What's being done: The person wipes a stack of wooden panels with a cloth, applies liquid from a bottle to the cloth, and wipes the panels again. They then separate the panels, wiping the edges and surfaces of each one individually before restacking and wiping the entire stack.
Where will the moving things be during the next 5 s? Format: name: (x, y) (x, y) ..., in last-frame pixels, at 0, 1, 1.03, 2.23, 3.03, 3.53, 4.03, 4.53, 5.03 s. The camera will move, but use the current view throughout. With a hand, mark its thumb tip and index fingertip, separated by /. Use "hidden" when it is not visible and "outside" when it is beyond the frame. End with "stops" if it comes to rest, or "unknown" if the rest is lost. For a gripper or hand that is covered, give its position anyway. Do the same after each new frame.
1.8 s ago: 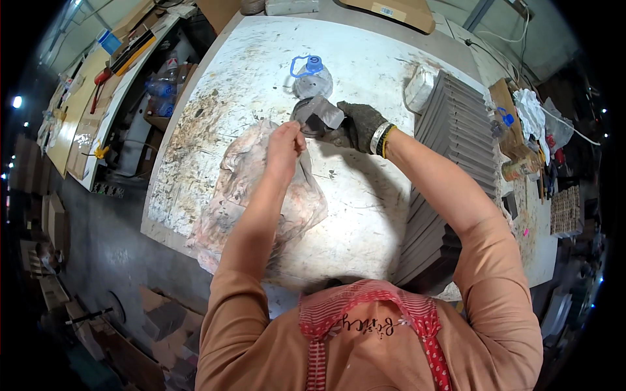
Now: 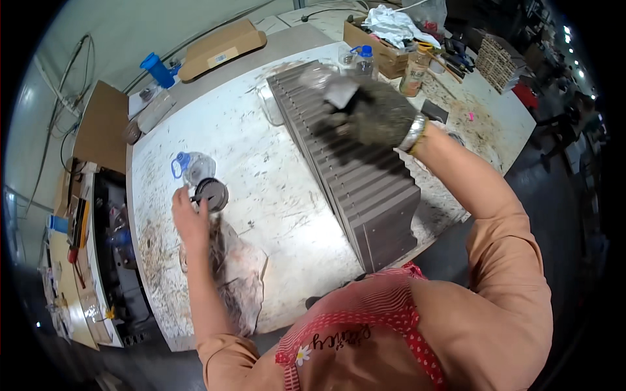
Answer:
gray sponge block: (340, 93) (354, 208) (353, 211) (349, 200) (329, 180) (327, 170) (376, 129) (365, 127) (324, 133)
left hand: (202, 197)/(186, 184) (369, 223)/(319, 199) (369, 223)/(320, 199) unknown
right hand: (351, 68)/(323, 84) (370, 217)/(359, 185) (370, 216)/(359, 185) (370, 198)/(363, 174) (348, 184)/(337, 159) (350, 169)/(346, 151) (383, 138)/(377, 121) (371, 136)/(366, 115) (345, 137)/(339, 115)

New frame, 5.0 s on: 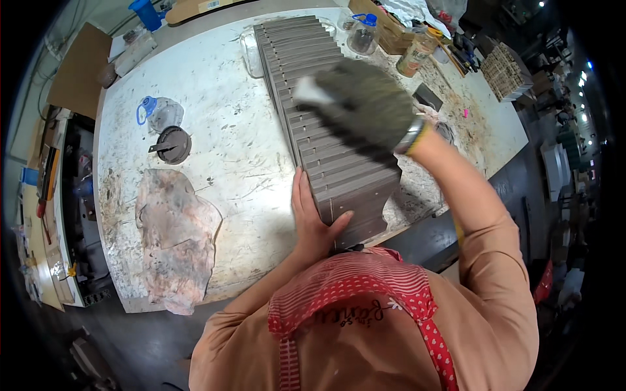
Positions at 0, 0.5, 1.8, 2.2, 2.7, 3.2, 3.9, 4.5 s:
gray sponge block: (312, 92) (289, 96) (287, 78) (292, 79) (289, 67) (321, 52) (360, 54) (282, 46)
left hand: (348, 213)/(304, 171) (346, 213)/(302, 169) (347, 216)/(305, 172) (351, 217)/(306, 174) (260, 152)/(238, 123) (249, 107)/(236, 91) stops
right hand: (335, 101)/(333, 76) (309, 99)/(310, 81) (306, 79)/(306, 65) (309, 78)/(308, 61) (308, 71)/(306, 57) (323, 65)/(318, 48) (358, 56)/(354, 41) (298, 50)/(303, 39)

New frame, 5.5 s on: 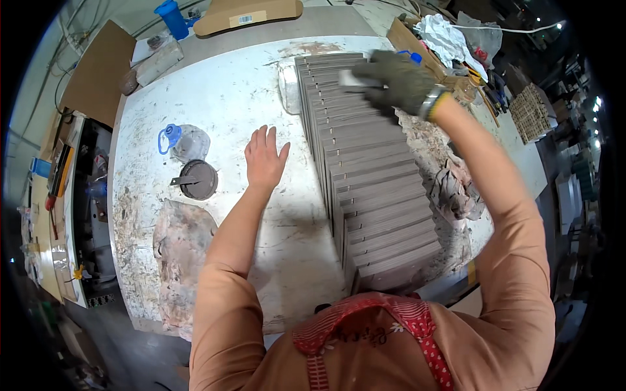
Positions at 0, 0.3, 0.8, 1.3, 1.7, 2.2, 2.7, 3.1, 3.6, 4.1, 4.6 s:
gray sponge block: (356, 80) (318, 71) (338, 62) (377, 59) (368, 56) (383, 60) (350, 82) (369, 66) (408, 89) (445, 94) (216, 272)
left hand: (289, 143)/(275, 126) (291, 143)/(276, 125) (289, 144)/(274, 126) (288, 145)/(274, 127) (287, 146)/(273, 128) (288, 144)/(274, 127) (288, 143)/(276, 126) (287, 143)/(275, 128) (284, 141)/(275, 125) (276, 248)/(280, 247) (316, 294)/(313, 280)
right hand: (366, 87)/(362, 75) (330, 73)/(330, 60) (346, 70)/(344, 60) (374, 62)/(371, 55) (361, 56)/(361, 48) (393, 66)/(387, 43) (353, 93)/(344, 70) (376, 75)/(372, 53) (416, 88)/(408, 84) (466, 104)/(441, 101) (221, 285)/(226, 267)

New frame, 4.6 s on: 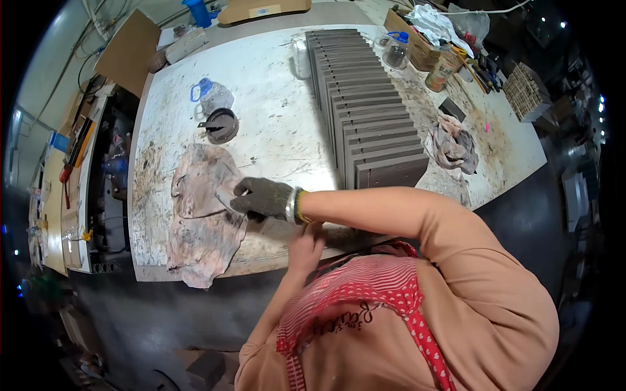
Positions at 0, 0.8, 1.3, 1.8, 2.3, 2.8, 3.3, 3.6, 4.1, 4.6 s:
gray sponge block: (229, 200) (216, 220) stops
crumpled white wiping cloth: (453, 146) (453, 146) (437, 130) (408, 156) (413, 139) (411, 153) (409, 157) (429, 120) (406, 160) (442, 157)
left hand: (322, 234)/(318, 220) (332, 228)/(313, 200) (373, 188)/(325, 161) (373, 180)/(326, 150) (368, 178)/(322, 147) unknown
right hand: (233, 204)/(238, 195) (383, 152)/(378, 124) (435, 144)/(437, 130) (413, 142)/(409, 127) (412, 145)/(408, 128) (412, 146)/(408, 133) (416, 145)/(410, 132) (426, 121)/(420, 113) (405, 169)/(406, 146) (446, 152)/(445, 134)

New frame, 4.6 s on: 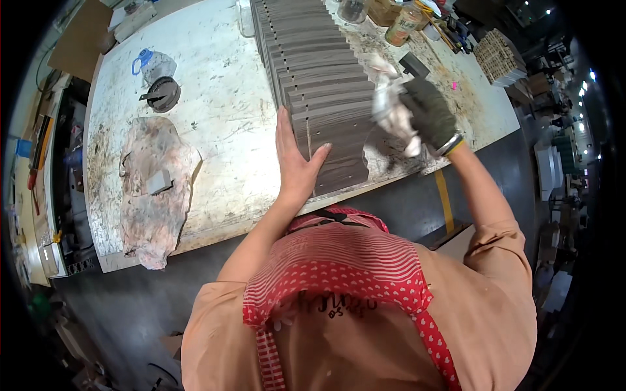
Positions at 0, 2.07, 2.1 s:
crumpled white wiping cloth: (395, 106) (317, 67) (315, 67)
right hand: (401, 101)/(398, 82) (309, 98)/(286, 82) (312, 96)/(292, 82)

